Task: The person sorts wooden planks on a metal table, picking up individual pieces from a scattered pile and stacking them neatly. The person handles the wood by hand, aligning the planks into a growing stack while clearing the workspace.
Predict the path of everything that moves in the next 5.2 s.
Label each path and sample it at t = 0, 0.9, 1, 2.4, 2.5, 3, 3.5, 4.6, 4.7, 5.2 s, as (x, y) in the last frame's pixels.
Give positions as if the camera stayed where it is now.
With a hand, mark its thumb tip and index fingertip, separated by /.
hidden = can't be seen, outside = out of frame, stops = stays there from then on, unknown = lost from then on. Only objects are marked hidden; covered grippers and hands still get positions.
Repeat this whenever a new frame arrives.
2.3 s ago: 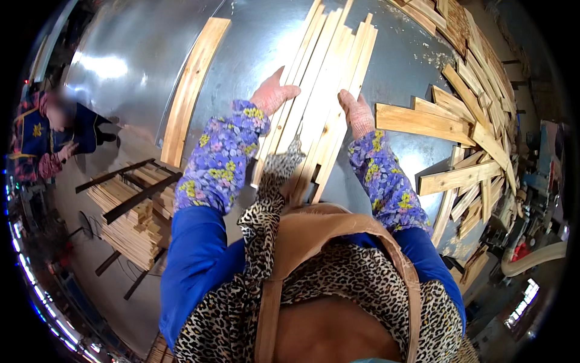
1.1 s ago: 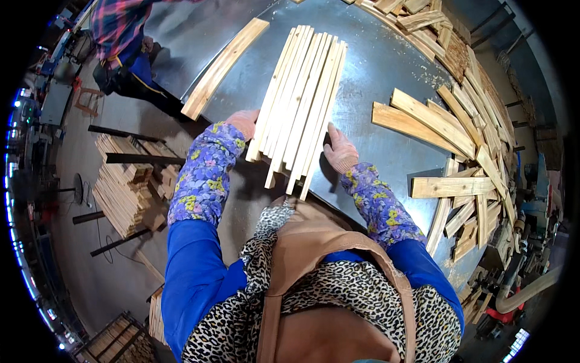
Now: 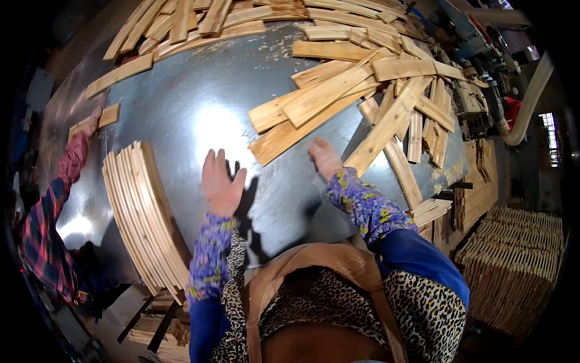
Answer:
stack of wooden planks: (304, 123) (273, 147) (275, 145) (253, 163) (247, 167) (196, 194) (174, 186) (212, 164) (212, 163) (204, 156)
pale wooden plank: (328, 93) (179, 21) (183, 5) hidden hidden hidden hidden hidden hidden hidden
short orange-toned plank: hidden hidden hidden hidden hidden (298, 58) (298, 58) (264, 66) (262, 68) (156, 172)
left hand: (241, 169)/(220, 151) (171, 78)/(144, 75) (196, 47)/(163, 44) (241, 181)/(238, 170) (233, 188)/(243, 185) (213, 229)/(200, 226) (206, 232)/(178, 224) (239, 201)/(219, 193) (239, 201)/(218, 192) (245, 191)/(223, 185)
right hand: (308, 148)/(311, 141) (340, 107)/(327, 108) (347, 100)/(336, 102) (264, 157)/(273, 148) (259, 160)/(262, 157) (198, 198)/(206, 193) (210, 186)/(206, 169) (279, 102)/(293, 80) (277, 104)/(291, 83) (185, 196)/(192, 164)

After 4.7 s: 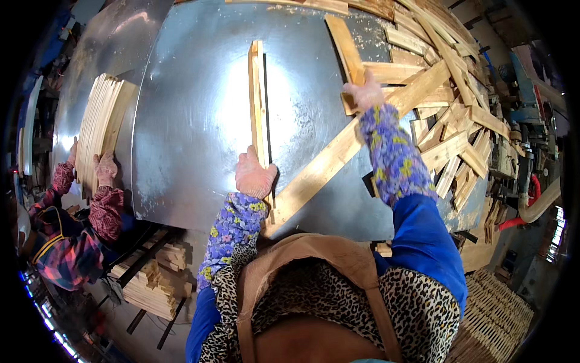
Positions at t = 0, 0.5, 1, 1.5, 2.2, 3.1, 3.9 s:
stack of wooden planks: (260, 120) (255, 110) (275, 121) (275, 122) (277, 145) (261, 120) (238, 123)
short orange-toned plank: (345, 50) (198, 107) (179, 129) stops
wooden plank: hidden (464, 112) (464, 112) (424, 122) hidden hidden hidden
short pale plank: hidden hidden hidden hidden (397, 95) (359, 67) hidden
long tan plank: hidden hidden hidden hidden hidden (419, 78) (311, 62)
left hand: (273, 167)/(254, 151) (282, 160)/(262, 145) (274, 176)/(257, 152) (268, 181)/(248, 159) (260, 156)/(281, 154) (264, 170)/(232, 150) (258, 172)/(220, 157)
right hand: (345, 89)/(364, 75) (222, 143)/(240, 113) (323, 130)/(311, 131) (409, 111)/(405, 117) (345, 139)/(354, 132) (332, 122)/(356, 100) (367, 86)/(358, 59)

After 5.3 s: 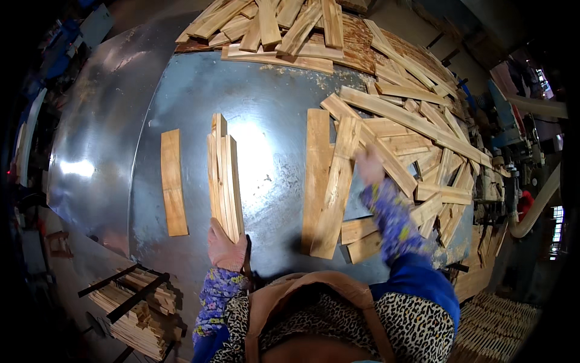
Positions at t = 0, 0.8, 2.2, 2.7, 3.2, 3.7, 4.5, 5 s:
stack of wooden planks: (225, 181) (232, 193) (235, 186) (244, 184) (231, 200) (223, 214) (240, 203) (236, 197)
grainy wooden plank: hidden hidden hidden hidden hidden (208, 212) (157, 195) (157, 195)
short wooden plank: hidden hidden hidden hidden hidden hidden (329, 133) (267, 131)
left hand: (243, 236)/(212, 217) (253, 243)/(224, 220) (258, 239)/(220, 218) (253, 234)/(223, 212) (213, 215)/(213, 207) (190, 165)/(196, 156) (216, 212)/(204, 206) (221, 216)/(203, 214)
right hand: (355, 156)/(362, 152) (292, 209)/(310, 183) (308, 143)/(315, 120) (262, 211)/(270, 201) (223, 115)/(235, 104) (277, 139)/(289, 121) (268, 212)/(278, 187) (277, 159)/(294, 149)

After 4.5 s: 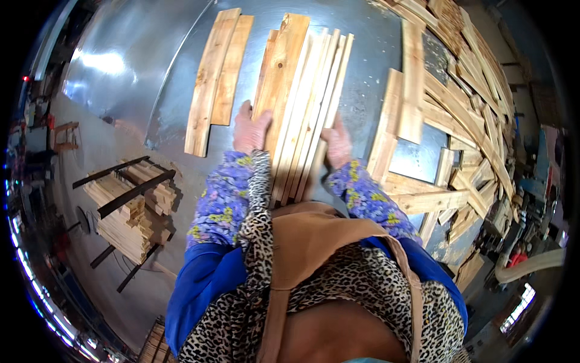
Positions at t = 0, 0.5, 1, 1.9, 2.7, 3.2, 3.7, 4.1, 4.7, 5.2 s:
stack of wooden planks: (301, 109) (294, 103) (270, 99) (241, 80) (229, 71) (224, 68) (226, 63) stops
short wooden plank: (411, 80) (352, 51) (305, 41) hidden hidden hidden hidden hidden hidden hidden
reddish wooden plank: (386, 127) (386, 127) (386, 127) (339, 67) hidden hidden hidden hidden hidden hidden
long knotty plank: hidden hidden hidden (353, 35) (353, 35) (316, 37) (312, 41) (375, 23) (355, 37) (346, 38)
left hand: (267, 112)/(252, 104) (270, 118)/(247, 112) (281, 135)/(246, 111) (261, 112)/(222, 86) (240, 124)/(212, 99) (233, 123)/(214, 96) (229, 98)/(221, 69) outside outside (276, 1)/outside
right hand: (324, 129)/(338, 109) (349, 81)/(365, 79) (310, 82)/(317, 72) (310, 94)/(320, 90) (346, 80)/(360, 70) (336, 73)/(320, 74) (310, 105)/(313, 94) (347, 80)/(361, 74) (331, 96)/(353, 81) (317, 96)/(347, 83)

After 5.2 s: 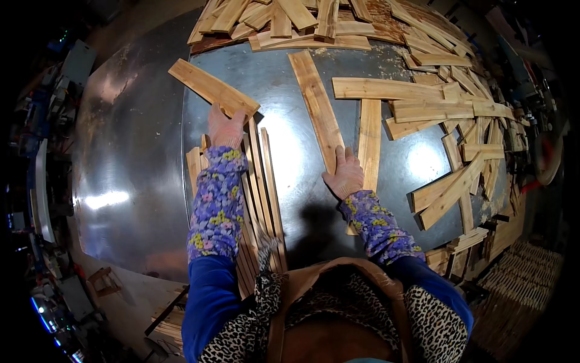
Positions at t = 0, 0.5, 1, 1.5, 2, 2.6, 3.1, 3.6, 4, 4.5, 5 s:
stack of wooden planks: (254, 204) (254, 204) (254, 204) (254, 204) (254, 204) (254, 204) (254, 204) (224, 243) (213, 242) stops
short brown plank: (214, 89) (222, 83) (325, 12) hidden hidden hidden hidden hidden hidden hidden hidden
long knotty plank: (318, 111) (289, 119) (277, 150) (239, 180) (237, 198) (248, 201) (256, 211) hidden hidden hidden hidden
yellowish wooden plank: (369, 154) (369, 154) (369, 154) (369, 154) (369, 154) (369, 154) (369, 154) (369, 154) (294, 139) (332, 151) (167, 209)
brown wooden plank: (430, 111) (430, 111) (430, 111) (292, 124) (290, 102) (277, 178) hidden hidden hidden hidden hidden
tan wooden plank: (385, 89) (385, 89) (385, 89) (385, 89) (249, 109) (253, 125) (257, 140) hidden hidden hidden hidden
left hand: (238, 110)/(214, 106) (235, 103)/(236, 103) (297, 208)/(293, 200) (259, 248)/(247, 242) (258, 270)/(248, 262) (268, 264)/(256, 257) (269, 257)/(248, 245) (278, 257)/(266, 248) (267, 259)/(264, 245) (306, 241)/(273, 209) (195, 253)/(160, 241)
right hand: (325, 174)/(341, 147) (310, 184)/(320, 158) (331, 77)/(335, 56) (300, 113)/(279, 106) (306, 105)/(285, 83) (281, 190)/(282, 190) (262, 172)/(270, 144) (282, 252)/(273, 232) (321, 187)/(332, 160) (310, 183)/(311, 171) (253, 243)/(271, 219)

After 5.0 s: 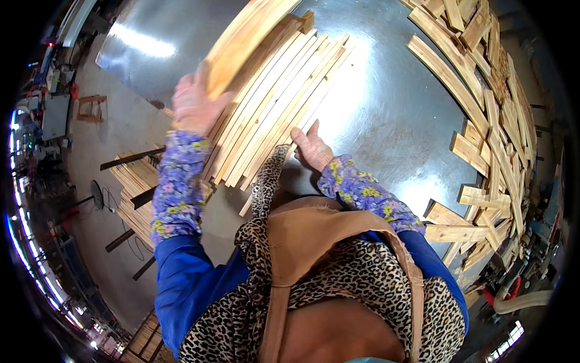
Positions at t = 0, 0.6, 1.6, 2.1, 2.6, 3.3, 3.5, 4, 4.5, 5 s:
yellowish wooden plank: (245, 38) (237, 69) (237, 69) (237, 69) (237, 69) (237, 69) (237, 69) (237, 69) (237, 69) hidden
small bunch of planks: hidden (472, 76) (447, 80) (431, 77) (394, 100) (359, 123) (345, 113) (333, 107) stops
long wooden plank: hidden (413, 23) (422, 37) (435, 54) (391, 111) hidden hidden hidden hidden hidden
wide wooden plank: hidden hidden hidden hidden hidden (468, 142) (468, 142) (453, 119) (405, 121) (403, 125)
light wooden plank: hidden hidden hidden hidden hidden (515, 201) (515, 201) (515, 201) (501, 136) (456, 166)
left hand: (234, 97)/(206, 65) (329, 112)/(327, 91) (423, 105)/(413, 90) (388, 106)/(397, 121) (353, 106)/(369, 121) (316, 182)/(301, 152) (308, 185)/(303, 153) (354, 161)/(355, 142) (388, 150)/(385, 145) (380, 154)/(369, 137)
right hand: (294, 129)/(316, 125) (431, 60)/(439, 44) (423, 130)/(431, 124) (445, 85)/(458, 74) (391, 121)/(377, 120) (355, 133)/(361, 121) (327, 124)/(336, 115) (425, 142)/(444, 133) (452, 132)/(468, 132) (434, 155)/(453, 160)

